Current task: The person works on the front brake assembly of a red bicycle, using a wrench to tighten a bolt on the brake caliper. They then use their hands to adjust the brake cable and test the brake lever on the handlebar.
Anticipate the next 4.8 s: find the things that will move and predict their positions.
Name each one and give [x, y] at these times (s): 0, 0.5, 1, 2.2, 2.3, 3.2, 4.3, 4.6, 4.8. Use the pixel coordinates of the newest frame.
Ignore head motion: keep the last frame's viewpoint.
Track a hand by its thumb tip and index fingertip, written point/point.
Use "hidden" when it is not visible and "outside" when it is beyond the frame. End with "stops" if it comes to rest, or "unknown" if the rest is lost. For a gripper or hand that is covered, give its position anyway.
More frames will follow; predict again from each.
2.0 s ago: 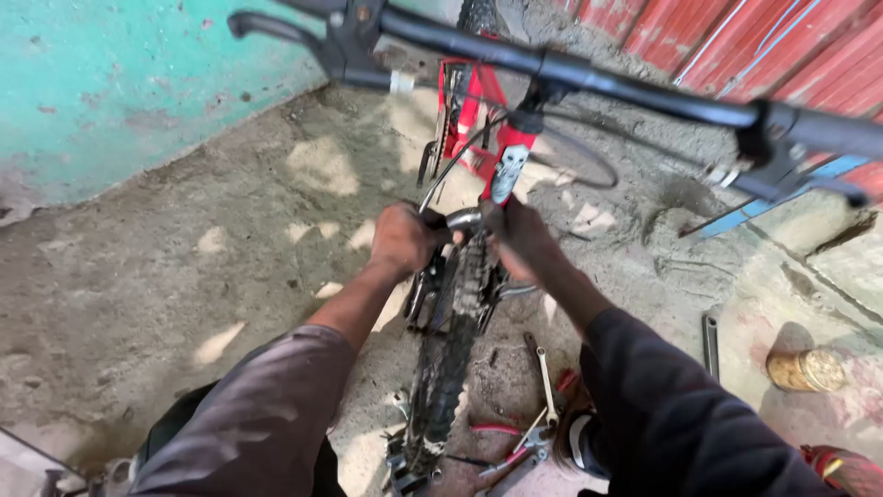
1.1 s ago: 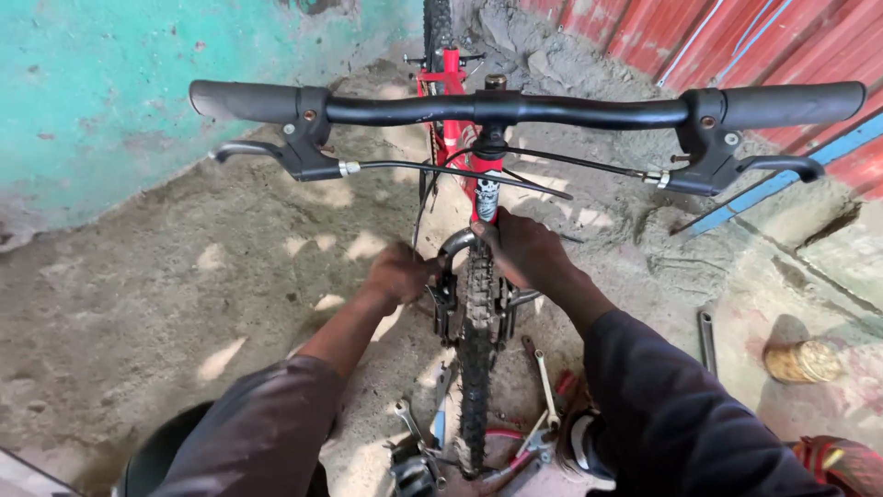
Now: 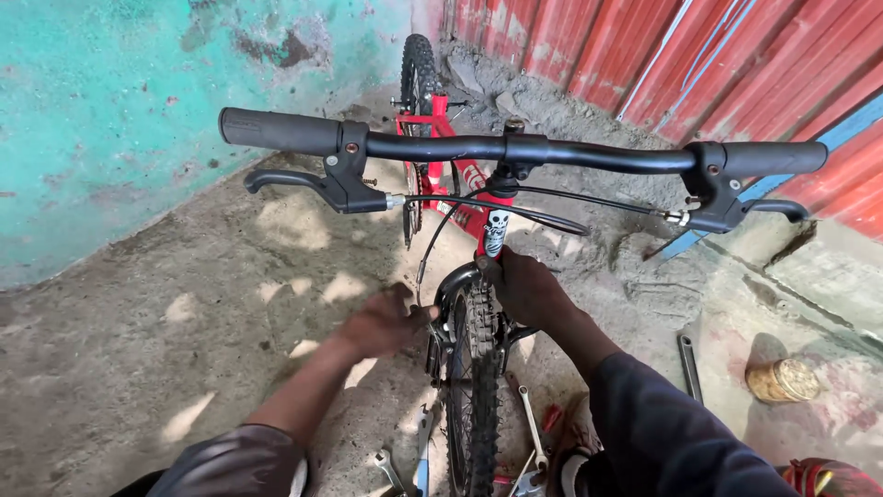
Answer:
red bicycle: [494, 229] [486, 234] [478, 239] [486, 236] [484, 237] [483, 239] [489, 242] [483, 245] [478, 246]
thin steel brake cable: [419, 297] hidden hidden [414, 307] [411, 307] [431, 314] [450, 304] [452, 307] [408, 304]
left hand: [446, 315]/[414, 307] [456, 277]/[428, 253] [437, 302]/[420, 315] [429, 340]/[426, 348] [439, 334]/[437, 344] [453, 314]/[458, 323] [406, 267]/[416, 298] [425, 259]/[386, 240] [480, 302]/[483, 293]
right hand: [484, 258]/[497, 268] [486, 262]/[492, 272] [487, 262]/[495, 273] [489, 267]/[501, 272] [488, 265]/[498, 272] [455, 324]/[469, 312] [494, 274]/[494, 287] [489, 276]/[494, 292] [491, 279]/[498, 299]

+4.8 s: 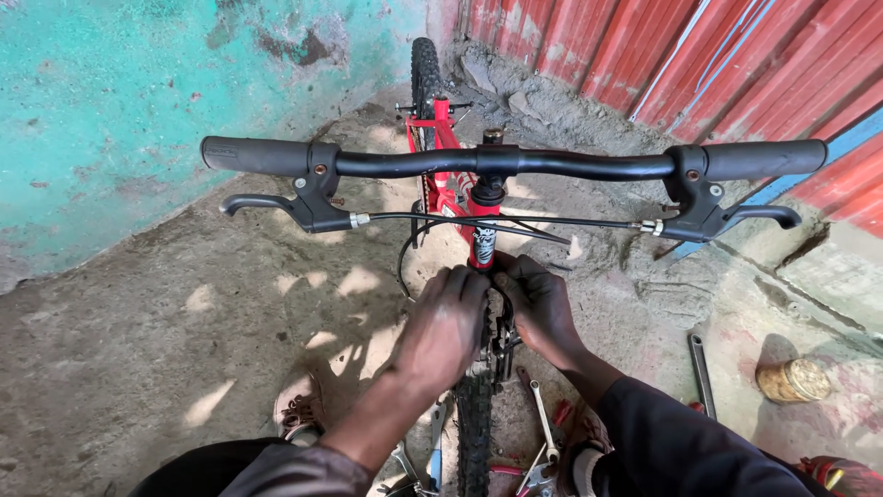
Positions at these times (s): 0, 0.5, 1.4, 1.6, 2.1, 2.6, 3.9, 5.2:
thin steel brake cable: [413, 300] [414, 298] [406, 300] [406, 298] [406, 298] [402, 299] [400, 300] [440, 324]
left hand: [484, 300]/[487, 290] [488, 294]/[488, 308] [477, 296]/[480, 307] [475, 294]/[480, 306] [476, 299]/[480, 309] [482, 304]/[471, 298] [474, 293]/[462, 268] [500, 319]/[521, 303]
right hand: [495, 276]/[502, 297] [525, 311]/[530, 272] [548, 318]/[561, 321] [549, 316]/[562, 321] [550, 318]/[549, 307] [550, 305]/[547, 305] [536, 300]/[551, 320] [538, 306]/[547, 321]

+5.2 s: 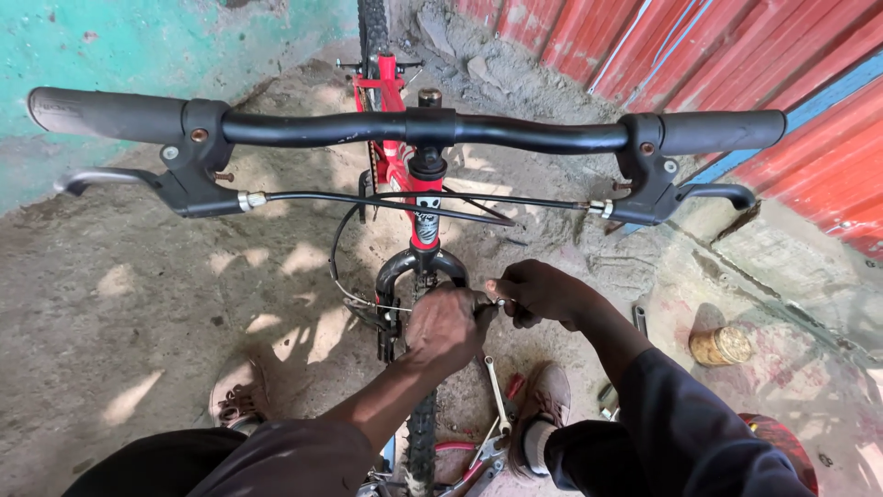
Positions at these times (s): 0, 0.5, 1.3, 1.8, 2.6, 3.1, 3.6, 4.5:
left hand: [455, 300]/[476, 283] [500, 299]/[480, 305] [473, 329]/[472, 289] [486, 302]/[487, 311] [481, 297]/[479, 304] [484, 311]/[482, 320] [500, 299]/[495, 315] [496, 302]/[504, 290]
right hand: [494, 286]/[504, 300] [494, 279]/[507, 298] [500, 281]/[504, 286] [489, 284]/[497, 296] [494, 283]/[495, 288] [495, 283]/[501, 293] [498, 284]/[503, 288] [518, 289]/[516, 289]

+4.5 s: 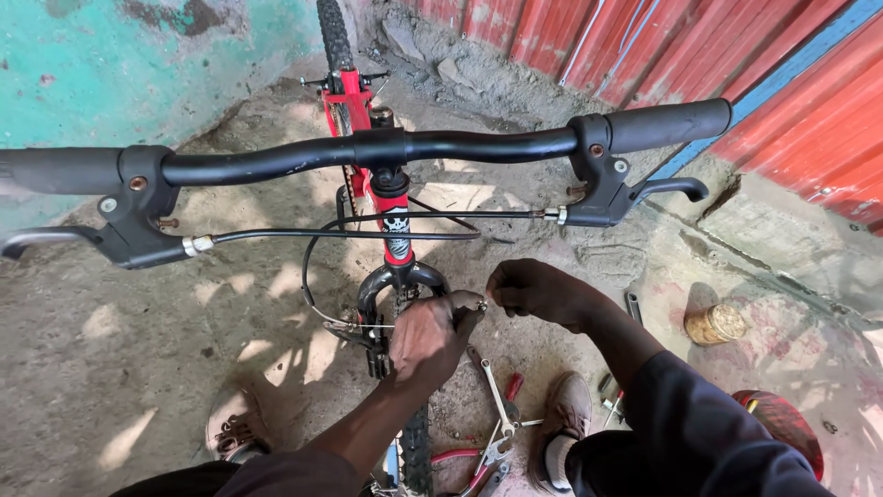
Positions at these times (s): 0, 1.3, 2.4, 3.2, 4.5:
left hand: [475, 314]/[482, 301] [462, 326]/[469, 322] [469, 311]/[482, 300] stops
right hand: [495, 299]/[493, 299] [490, 298]/[492, 297] [497, 302]/[491, 302] [487, 313]/[495, 324] [510, 314]/[506, 310]

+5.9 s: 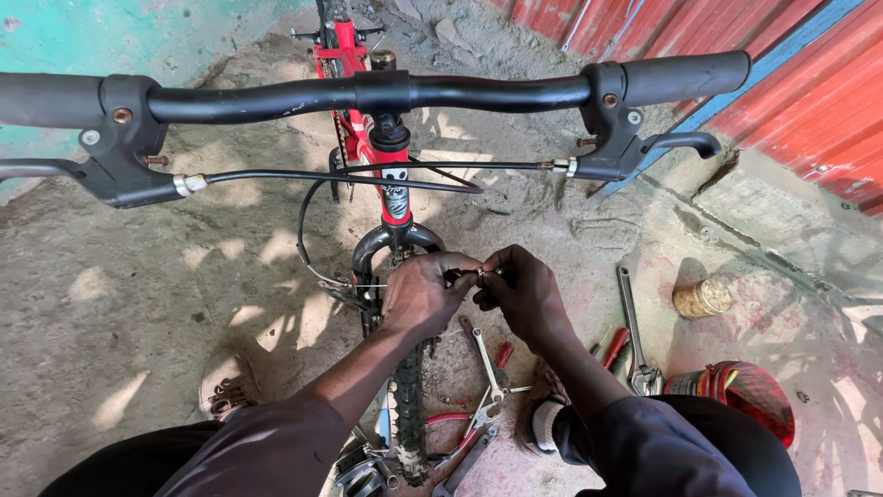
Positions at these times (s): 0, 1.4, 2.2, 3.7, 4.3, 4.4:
left hand: [466, 278]/[479, 269] [467, 275]/[481, 270] [457, 278]/[477, 268] [460, 278]/[470, 272] [457, 308]/[451, 288] [454, 306]/[449, 288]
right hand: [480, 277]/[482, 270] [479, 266]/[482, 276] [475, 270]/[486, 273] [470, 262]/[477, 278] stops

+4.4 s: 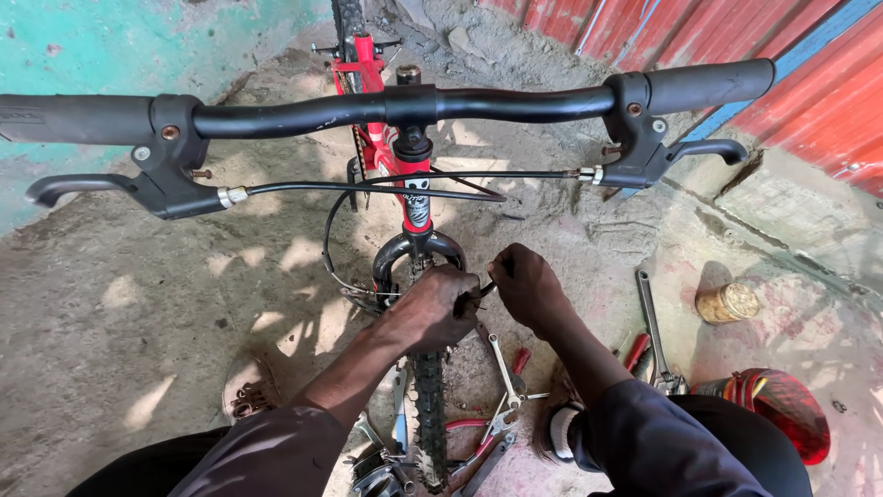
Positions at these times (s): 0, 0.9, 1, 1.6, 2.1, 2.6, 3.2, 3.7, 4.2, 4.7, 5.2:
small metal cable clamp bolt: [493, 279] [499, 272] [499, 273] [501, 265] [503, 258] [497, 261] [497, 264] [493, 266] [491, 266] [487, 265] [483, 266]
left hand: [472, 312]/[466, 294] [467, 290]/[472, 289] [466, 290]/[470, 291] [458, 293]/[477, 276] [464, 268]/[472, 268] [471, 270]/[479, 271] [466, 278]/[480, 269] [469, 271]/[480, 270] [472, 270]/[478, 270] [470, 268]/[479, 261] [474, 270]/[483, 259]
right hand: [492, 267]/[497, 271] [499, 261]/[494, 266] [502, 265]/[497, 269] [505, 261]/[503, 266] [506, 258]/[497, 252] [498, 261]/[493, 255] [502, 261]/[491, 259] [495, 263]/[488, 257] [495, 263]/[490, 257] [489, 265]/[488, 260] [490, 266]/[487, 264]

